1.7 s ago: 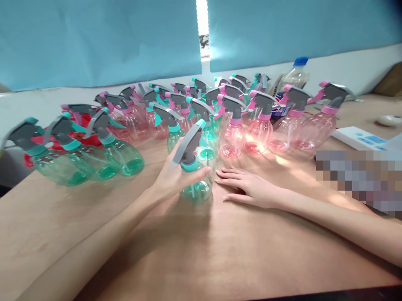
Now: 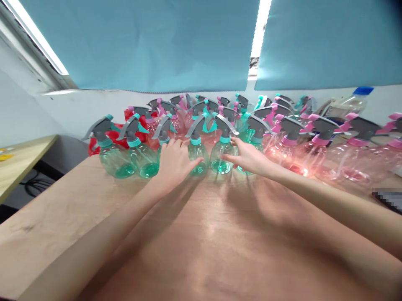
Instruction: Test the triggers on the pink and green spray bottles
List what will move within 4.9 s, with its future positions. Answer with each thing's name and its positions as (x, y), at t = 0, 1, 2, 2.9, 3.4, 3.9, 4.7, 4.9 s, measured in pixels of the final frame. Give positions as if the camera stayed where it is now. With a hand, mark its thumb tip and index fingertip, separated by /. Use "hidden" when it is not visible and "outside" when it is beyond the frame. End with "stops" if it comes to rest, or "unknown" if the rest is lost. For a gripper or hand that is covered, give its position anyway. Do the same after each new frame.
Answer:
green spray bottle with grey head: (223, 150) (234, 183) (256, 192) (257, 183) (258, 184) (259, 185) (258, 183) (256, 183)
left hand: (202, 158)/(191, 143) (233, 176)/(217, 147) (264, 170)/(275, 153) (269, 168)/(275, 152) (266, 169)/(272, 160) (266, 170)/(272, 160) (265, 170)/(274, 151) (263, 170)/(272, 153)
right hand: (220, 156)/(228, 139) (225, 192)/(233, 169) (275, 223)/(263, 189) (276, 216)/(264, 188) (276, 215)/(264, 188) stops

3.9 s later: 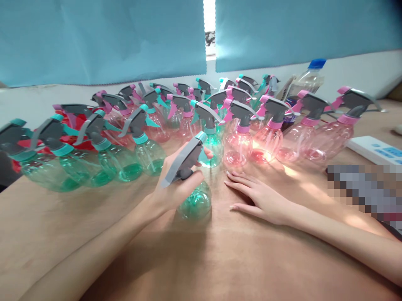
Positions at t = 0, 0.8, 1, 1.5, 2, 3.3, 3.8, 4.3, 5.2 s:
left hand: (202, 173)/(210, 160) (204, 172)/(213, 149) (203, 172)/(212, 151) stops

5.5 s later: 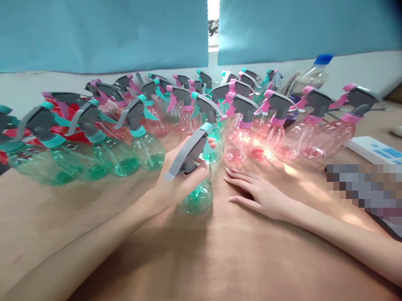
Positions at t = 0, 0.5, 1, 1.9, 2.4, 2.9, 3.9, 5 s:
green spray bottle with grey head: (194, 185) (192, 185) (193, 187) (193, 185) (194, 185) (194, 185) (194, 187) (177, 182)
left hand: (206, 165)/(216, 147) (201, 166)/(208, 160) (205, 165)/(212, 158) (208, 166)/(222, 146) (209, 165)/(218, 142) (207, 165)/(218, 144) (201, 167)/(213, 151) (185, 190)/(169, 151)
right hand: (232, 200)/(224, 180) (232, 200)/(224, 179) (232, 200)/(224, 180) (232, 201)/(223, 179) (231, 200)/(223, 180) (232, 200)/(223, 180) (231, 200)/(224, 180) (181, 199)/(180, 165)

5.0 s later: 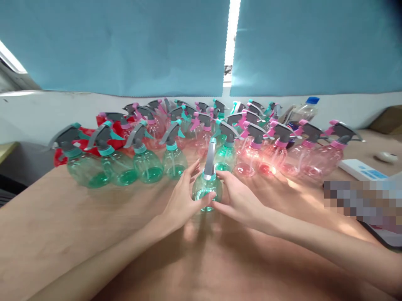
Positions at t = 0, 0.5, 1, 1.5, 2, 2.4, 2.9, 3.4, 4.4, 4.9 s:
green spray bottle with grey head: (207, 186) (197, 162) (199, 157) (200, 153) stops
green spray bottle with grey head: (226, 153) (226, 153) (226, 153) (226, 153) (226, 153) (226, 155) (238, 177) (251, 191) (235, 196) (233, 193)
left hand: (215, 192)/(200, 162) (178, 193)/(175, 178) (186, 199)/(188, 188) (199, 195)/(200, 187) (211, 197)/(212, 190) (212, 198)/(213, 192) (231, 183)/(223, 170) (277, 176)/(272, 156) (246, 179)/(246, 175) (246, 176)/(248, 175)
right hand: (209, 201)/(210, 173) (193, 174)/(198, 153) (194, 168)/(204, 147) (223, 167)/(226, 160) (224, 156)/(233, 141) (222, 160)/(231, 147) (235, 181)/(242, 168) (258, 205)/(261, 184) (246, 208)/(237, 192) (248, 207)/(237, 194)

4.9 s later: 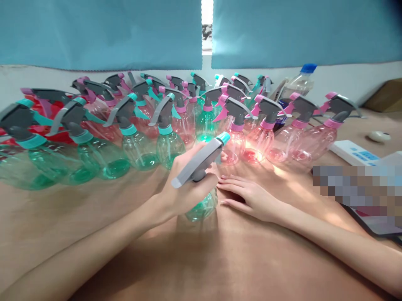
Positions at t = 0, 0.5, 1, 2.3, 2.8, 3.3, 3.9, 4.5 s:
left hand: (213, 172)/(215, 171) (216, 171)/(222, 170) (213, 172)/(221, 161) (215, 170)/(226, 160) (208, 169)/(202, 169) (208, 168)/(212, 167) (212, 170)/(226, 146) (213, 170)/(222, 142)

